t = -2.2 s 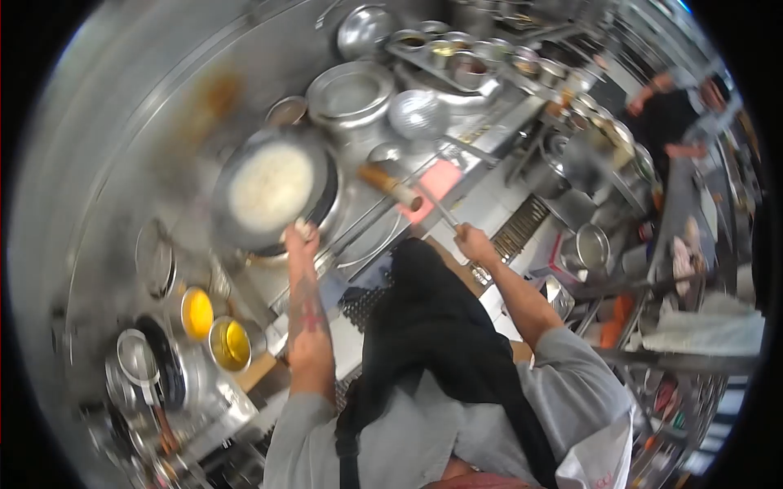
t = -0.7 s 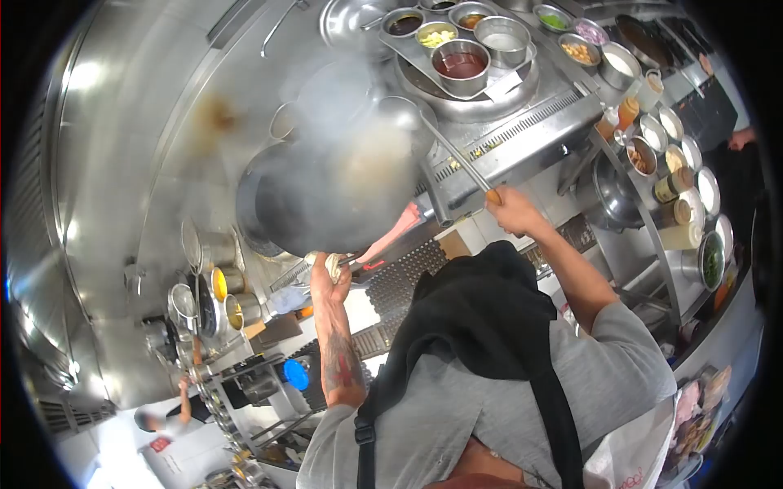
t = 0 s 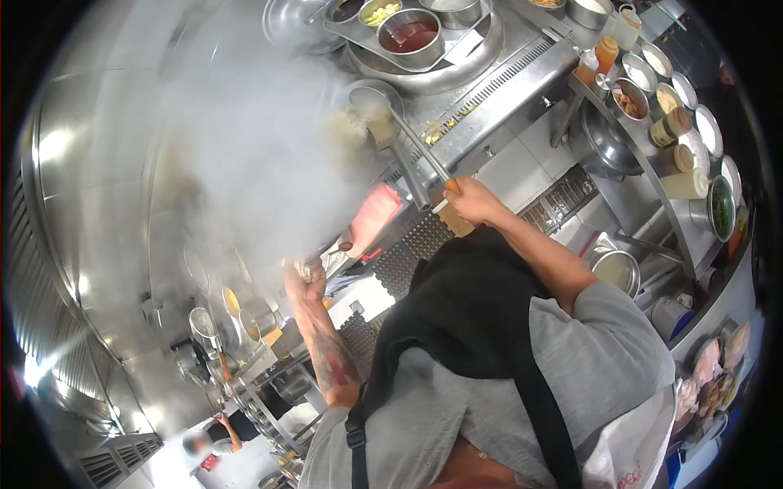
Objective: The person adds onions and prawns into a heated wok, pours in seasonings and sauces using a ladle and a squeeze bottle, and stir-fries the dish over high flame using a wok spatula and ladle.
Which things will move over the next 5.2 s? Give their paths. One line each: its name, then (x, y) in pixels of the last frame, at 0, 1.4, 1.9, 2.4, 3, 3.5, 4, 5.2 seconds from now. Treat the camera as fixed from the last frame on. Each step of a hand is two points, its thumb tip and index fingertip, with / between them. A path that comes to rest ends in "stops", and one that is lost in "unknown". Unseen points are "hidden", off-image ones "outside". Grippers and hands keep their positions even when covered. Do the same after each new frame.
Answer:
black wok: (288, 183) (283, 171) (275, 166) (259, 153) (258, 151) (251, 167) (249, 229) (251, 221)
long steel ladle: (410, 137) (402, 128) (400, 125) (378, 127) (289, 136) (395, 126) (276, 134) (210, 249)
small beige cloth: (301, 269) (265, 248) (251, 243) (238, 227) (231, 238) (232, 244) (250, 293) (254, 282)
left hand: (292, 251)/(298, 253) (260, 232)/(265, 236) (242, 227)/(252, 232) (230, 214)/(239, 219) (226, 224)/(232, 227) (227, 231)/(233, 234) (246, 281)/(252, 281) (250, 269)/(260, 262)
right hand: (447, 191)/(454, 197) (452, 187)/(459, 181) (448, 189)/(456, 183) (425, 187)/(433, 182) (364, 170)/(352, 146) (470, 168)/(458, 141) (305, 159)/(307, 152) (256, 294)/(258, 281)

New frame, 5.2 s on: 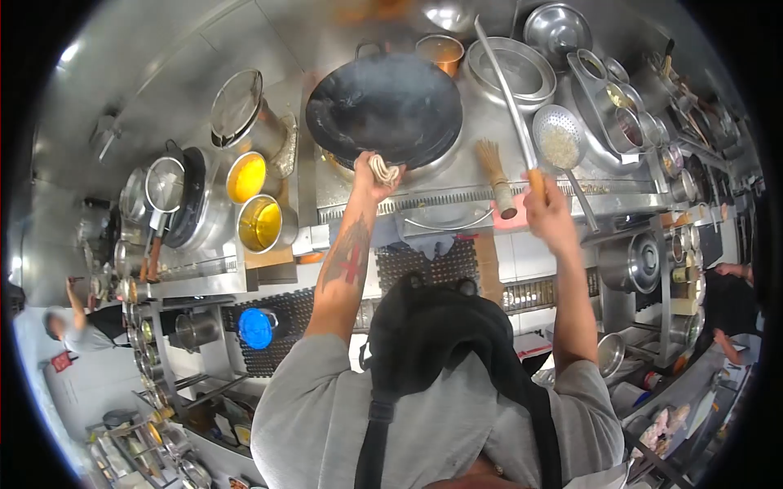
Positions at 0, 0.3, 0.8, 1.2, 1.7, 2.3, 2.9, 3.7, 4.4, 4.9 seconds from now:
black wok: (384, 110) (379, 115) (396, 89) (366, 118) (384, 107) (384, 98) stops
long steel ladle: (504, 92) (501, 135) (457, 142) (449, 131) (495, 115) (300, 217) (369, 155) (523, 193) (521, 166) (521, 166)
small beige cloth: (383, 170) (364, 169) (333, 152) (328, 172) (381, 184) (348, 222) (364, 223) (361, 226) (361, 226) hidden
left hand: (373, 152)/(389, 155) (373, 155)/(376, 158) (362, 164)/(343, 146) (342, 162)/(342, 165) (370, 172)/(378, 176) (367, 217)/(356, 217) (367, 241)/(355, 241) (534, 271)/(528, 270) (609, 198)/(606, 200) (667, 191)/(666, 190)
right hand: (526, 189)/(517, 177) (544, 230)/(542, 224) (491, 234)/(490, 229) (492, 234)/(491, 232) (508, 212)/(509, 210) (348, 263)/(350, 251) (408, 225)/(400, 225) (546, 256)/(552, 240) (601, 349)/(586, 349) (631, 325)/(624, 321)

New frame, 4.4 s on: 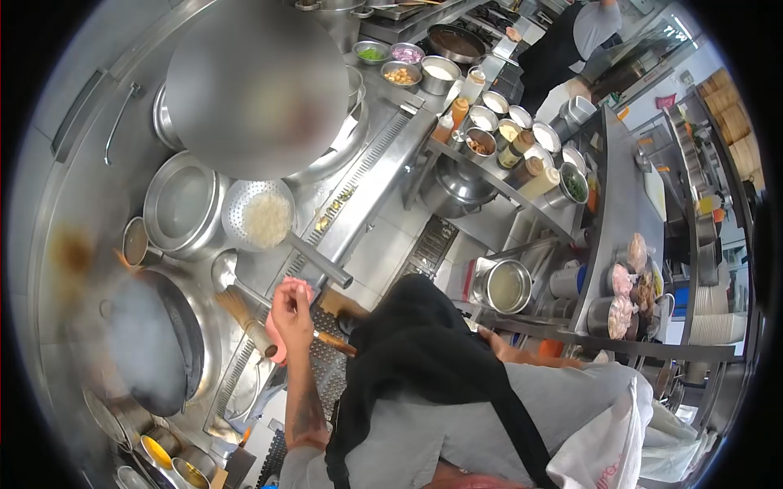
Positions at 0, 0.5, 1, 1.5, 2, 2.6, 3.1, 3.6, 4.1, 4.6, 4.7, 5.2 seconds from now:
handful of sliced red onion: hidden hidden hidden hidden hidden hidden hidden hidden (402, 64) (405, 54) (402, 42) (152, 240)
left hand: (300, 286)/(301, 288) (391, 140)/(389, 140) (446, 79)/(443, 79) (447, 83)/(445, 85) (445, 83)/(443, 83) (430, 83)/(428, 83) (406, 51)/(404, 46) (410, 56)/(410, 48) (411, 58)/(407, 54) (409, 48)/(409, 46) (408, 39)/(408, 36) (154, 229)/(146, 239)
right hand: (479, 328)/(465, 340) (494, 268)/(483, 275) (513, 234)/(503, 241) (512, 227)/(500, 235) (514, 213)/(502, 218) (513, 218)/(506, 230) (529, 231)/(526, 242) (528, 264)/(527, 268) (528, 267)/(525, 276) (530, 259)/(526, 265) (526, 272)/(522, 279) (497, 250)/(495, 250)

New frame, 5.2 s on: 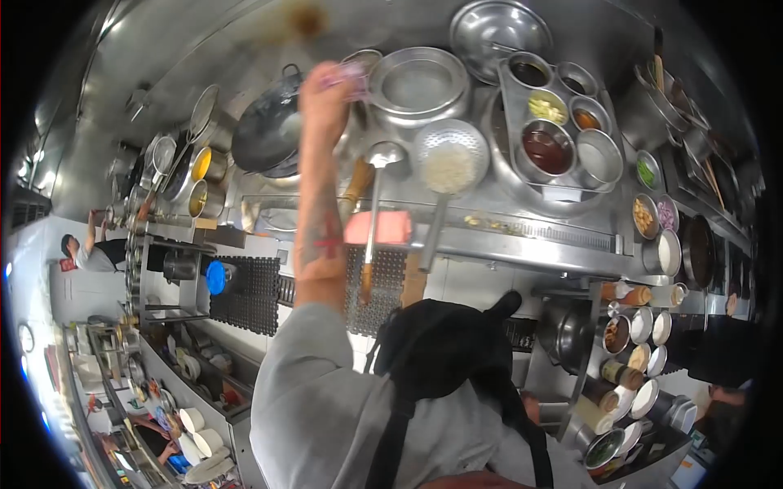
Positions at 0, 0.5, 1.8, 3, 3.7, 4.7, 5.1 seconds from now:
long steel ladle: (374, 208) (374, 208) (284, 122) (273, 151) hidden (284, 141) (502, 111)
handful of sliced red onion: (349, 83) (266, 143) hidden hidden hidden hidden hidden
small steel prawn bowl: hidden hidden (172, 422) (194, 184) (157, 254) hidden hidden
portion of prawns: hidden hidden (172, 424) (221, 167) hidden hidden (288, 124)
left hand: (356, 79)/(343, 78) (212, 81)/(210, 76) (176, 418)/(176, 415) (189, 199)/(190, 201) (166, 270)/(167, 269) (182, 316)/(183, 315) (219, 246)/(222, 243)
right hand: (516, 398)/(516, 396) (462, 351)/(468, 345) (268, 187)/(275, 190) (241, 210)/(246, 208) (290, 189)/(288, 187) (235, 213)/(235, 218) (430, 170)/(430, 166)

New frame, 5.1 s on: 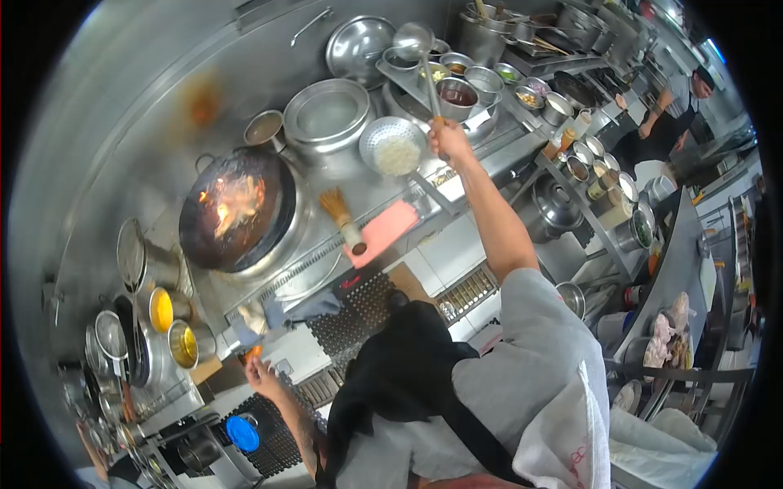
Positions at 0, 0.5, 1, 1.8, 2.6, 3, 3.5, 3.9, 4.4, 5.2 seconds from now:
black wok: (230, 210) (230, 210) (230, 210) (233, 215) (229, 236) (236, 215) (240, 214) (216, 184) (229, 209) (229, 209)
long steel ladle: (428, 79) (470, 69) (426, 71) (228, 248) (252, 261) (270, 269) (270, 254) (270, 240) (371, 177) (336, 106)
left hand: (255, 359)/(254, 356) (244, 364)/(241, 363) (249, 274)/(236, 268) (247, 251)/(245, 251) (267, 285)/(265, 282) (254, 248)/(249, 242) (264, 272)/(261, 270) (285, 275)/(276, 265) (308, 335)/(305, 331) (362, 403)/(362, 406)
right hand: (432, 124)/(428, 123) (471, 87)/(472, 95) (453, 86)/(440, 92) (273, 262)/(274, 256) (285, 288)/(287, 279) (308, 302)/(309, 285) (265, 285)/(268, 279) (300, 308)/(310, 301) (369, 234)/(378, 233) (345, 112)/(352, 113)

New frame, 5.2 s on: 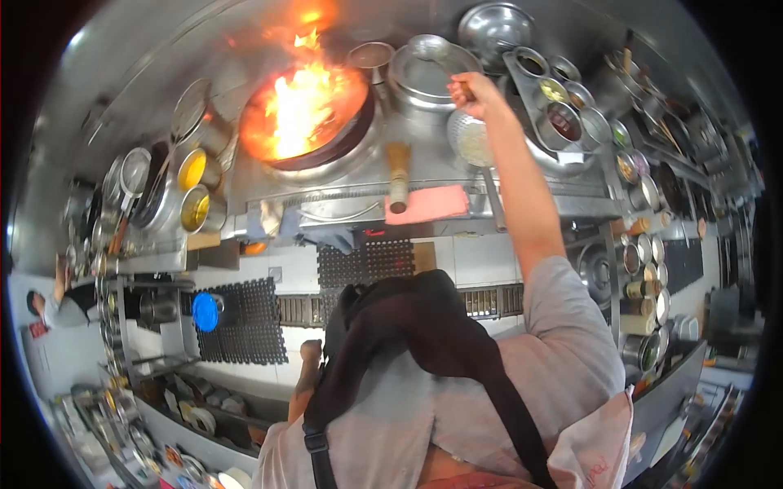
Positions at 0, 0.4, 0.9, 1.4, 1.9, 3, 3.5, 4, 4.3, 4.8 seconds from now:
black wok: (305, 114) (305, 114) (305, 114) (305, 114) (305, 114) (282, 117) stops
long steel ladle: (447, 68) (444, 68) (433, 67) (437, 64) (409, 65) (377, 63) (382, 68) (390, 73) stops
left hand: (321, 344)/(320, 347) (319, 330)/(317, 333) (377, 260)/(365, 253) (386, 246)/(383, 246) (298, 329)/(297, 340) (299, 173)/(297, 162) (302, 180)/(298, 172) stops
right hand: (452, 78)/(458, 83) (448, 75)/(454, 80) (448, 75)/(454, 79) (452, 76)/(458, 80) (423, 69)/(438, 71) (391, 64)/(400, 65) (394, 65)/(405, 66) (399, 70)/(399, 77) (400, 69)/(398, 77) (402, 70)/(406, 75)

